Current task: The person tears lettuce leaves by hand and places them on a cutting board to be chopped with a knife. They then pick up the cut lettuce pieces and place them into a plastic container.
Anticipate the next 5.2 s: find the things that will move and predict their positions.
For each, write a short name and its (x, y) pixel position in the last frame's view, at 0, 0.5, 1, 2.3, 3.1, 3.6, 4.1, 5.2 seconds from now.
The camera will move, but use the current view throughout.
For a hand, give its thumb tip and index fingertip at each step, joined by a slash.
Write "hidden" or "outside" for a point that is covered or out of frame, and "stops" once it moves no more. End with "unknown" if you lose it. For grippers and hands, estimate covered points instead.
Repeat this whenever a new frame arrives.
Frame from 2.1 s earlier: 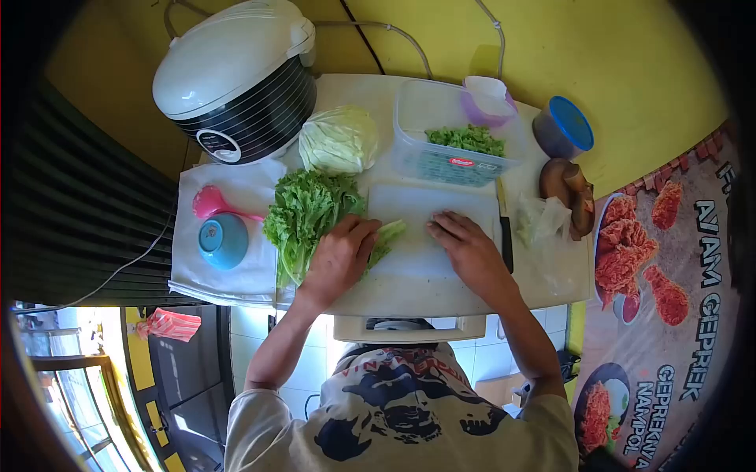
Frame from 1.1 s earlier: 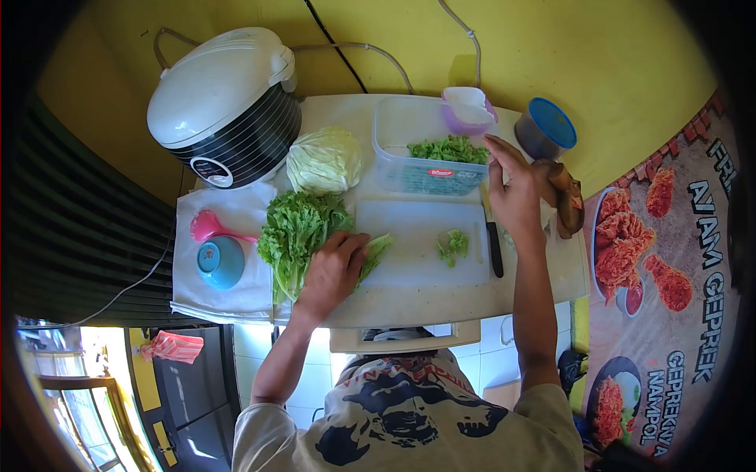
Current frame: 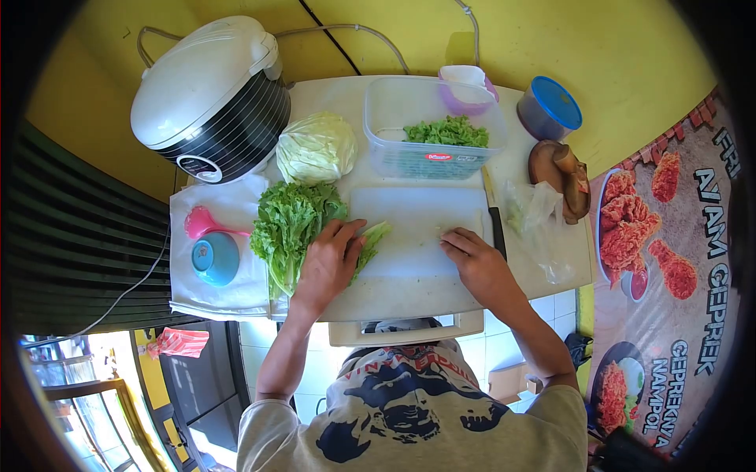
black-handled kitchen knife: (494, 214) (494, 214) (494, 214) (494, 214) (493, 216) (454, 216) (463, 217) (431, 219)
long green lettuce leaf: (369, 243) (369, 243) (369, 243) (369, 243) (380, 236) (404, 250) (403, 245) (405, 243)
left hand: (360, 241)/(362, 225) (360, 242)/(365, 227) (361, 242)/(366, 228) (360, 241)/(363, 227) (386, 233)/(385, 213) (414, 260)/(417, 232) (385, 256)/(390, 237) (403, 254)/(404, 235)
right hand: (457, 260)/(445, 244) (497, 145)/(490, 125) (482, 132)/(474, 117) (496, 165)/(499, 138) (500, 233)/(502, 206) (432, 238)/(441, 209) (444, 230)/(444, 221) (438, 229)/(442, 214)

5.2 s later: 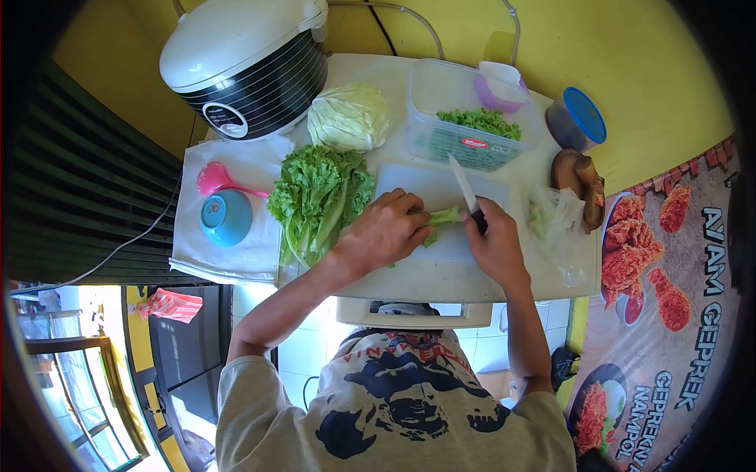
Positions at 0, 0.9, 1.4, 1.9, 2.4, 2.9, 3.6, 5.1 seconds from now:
black-handled kitchen knife: (470, 198) (460, 240) (454, 240) (452, 232) (446, 224) (450, 229) (469, 224) (456, 222)
pale lettuce stem piece: hidden hidden hidden hidden hidden (445, 204) (454, 204) (476, 207)
right hand: (463, 215)/(468, 201) (466, 269)/(466, 240) (461, 267)/(457, 234) (461, 270)/(457, 231) (456, 261)/(450, 221) (460, 265)/(453, 227) (477, 257)/(475, 225) (460, 248)/(465, 213)

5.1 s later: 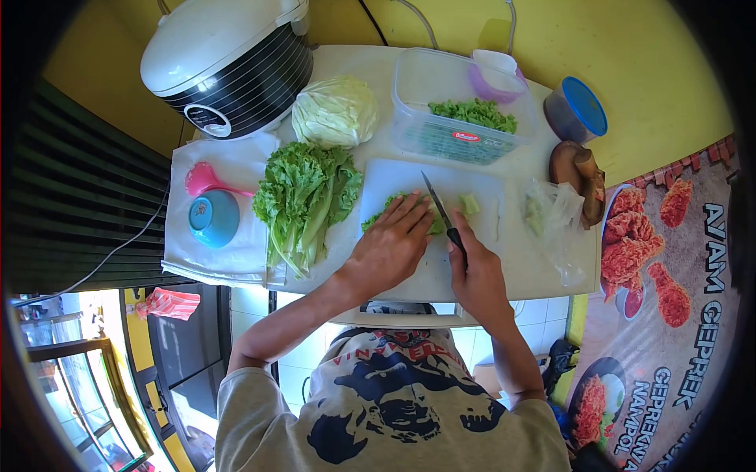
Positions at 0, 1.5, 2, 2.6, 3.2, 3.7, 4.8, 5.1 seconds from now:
black-handled kitchen knife: (446, 219) (443, 223) (457, 230) (443, 231) (447, 232) (447, 234) (452, 219) (479, 212)
left hand: (422, 239)/(429, 214) (412, 238)/(425, 214) (417, 246)/(423, 220) (404, 246)/(416, 221) (409, 242)/(421, 214) (409, 243)/(421, 212) (407, 250)/(417, 220) (414, 241)/(424, 213)
right hand: (451, 246)/(456, 210) (451, 262)/(450, 219) (465, 268)/(464, 229) (454, 265)/(449, 231) (458, 267)/(454, 233) (460, 271)/(454, 235) (459, 254)/(461, 221) (474, 218)/(481, 208)

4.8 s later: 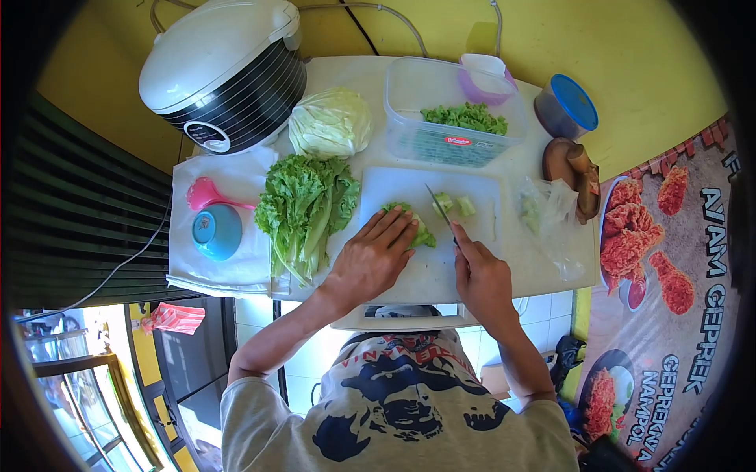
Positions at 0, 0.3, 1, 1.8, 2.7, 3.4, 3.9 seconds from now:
black-handled kitchen knife: (449, 222) (475, 213) (497, 212) (519, 219) (463, 191) (469, 186) (471, 192)
long green lettuce leaf: (408, 222) (411, 219) (412, 223) (413, 228) (401, 213) (415, 215) (421, 214)
pale lettuce stem piece: (465, 205) (463, 207) (493, 217) hidden hidden hidden hidden
right hand: (458, 256)/(458, 223) (471, 220)/(477, 209) (490, 231)/(498, 223) (508, 228)/(506, 223) (442, 199)/(444, 187) (431, 230)/(428, 221) (441, 209)/(443, 198)

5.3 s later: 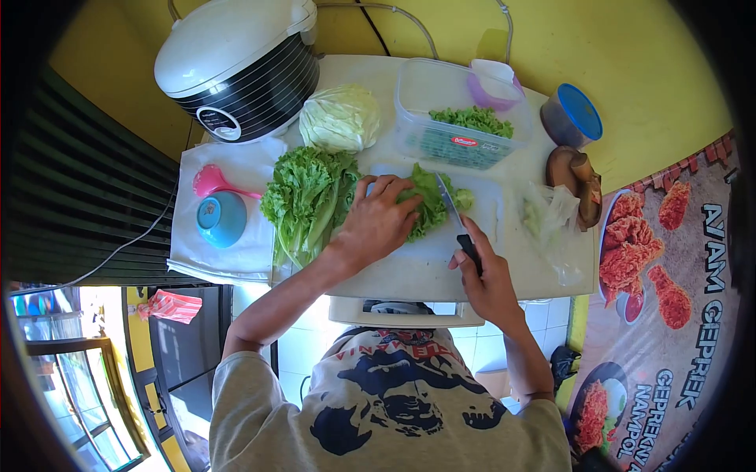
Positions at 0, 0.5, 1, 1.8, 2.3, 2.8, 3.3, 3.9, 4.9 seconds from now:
black-handled kitchen knife: (458, 224) (459, 243) (442, 229) (441, 217) (431, 214) (432, 215) (433, 213) (468, 264) (459, 258)
long green lettuce leaf: (423, 203) (428, 202) (420, 202) (423, 199) (421, 201) (422, 200) (421, 201) (420, 215) (392, 207)
left hand: (411, 215)/(420, 198) (411, 227)/(419, 204) (409, 252)/(418, 215) (415, 250)/(416, 210) (416, 249)/(413, 209) (417, 250)/(413, 210) (417, 248)/(414, 210) (413, 245)/(414, 211) (422, 276)/(433, 245)
right hand: (458, 257)/(463, 219) (469, 273)/(464, 235) (454, 269)/(449, 229) (457, 255)/(447, 218) (452, 252)/(438, 217) (450, 253)/(439, 217) (458, 255)/(441, 214) (491, 302)/(477, 268) (478, 291)/(469, 258)

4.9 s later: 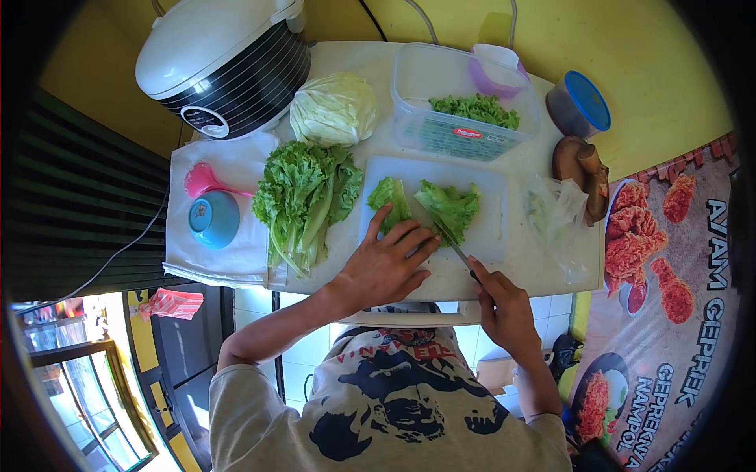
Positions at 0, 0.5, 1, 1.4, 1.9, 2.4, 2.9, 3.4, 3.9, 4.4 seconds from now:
black-handled kitchen knife: (462, 256) (459, 254) (465, 251) (450, 234) (445, 161) (456, 176) (438, 219) (436, 223) (428, 215) (430, 221)
long green lettuce leaf: (391, 203) (389, 202) (387, 205) (396, 216) (406, 202) (399, 209) (404, 201) stops
broad cut lettuce piece: (450, 209) (450, 209) (456, 214) (458, 205) (453, 207) (449, 208) (475, 207) stops
left hand: (422, 275)/(434, 242) (424, 274)/(432, 242) (408, 243)/(406, 210) (390, 212)/(384, 194) (410, 214)/(403, 196) (400, 205)/(400, 169) (398, 214)/(408, 191) (401, 213)/(402, 177) (403, 215)/(402, 189) (402, 215)/(402, 189)
right hand: (481, 291)/(472, 257) (475, 295)/(469, 255) (480, 284)/(473, 250) (456, 263)/(456, 231) (426, 201)/(430, 190) (455, 211)/(462, 186) (447, 258)/(447, 213) (448, 271)/(443, 226) (442, 261)/(435, 215) (445, 267)/(437, 222)

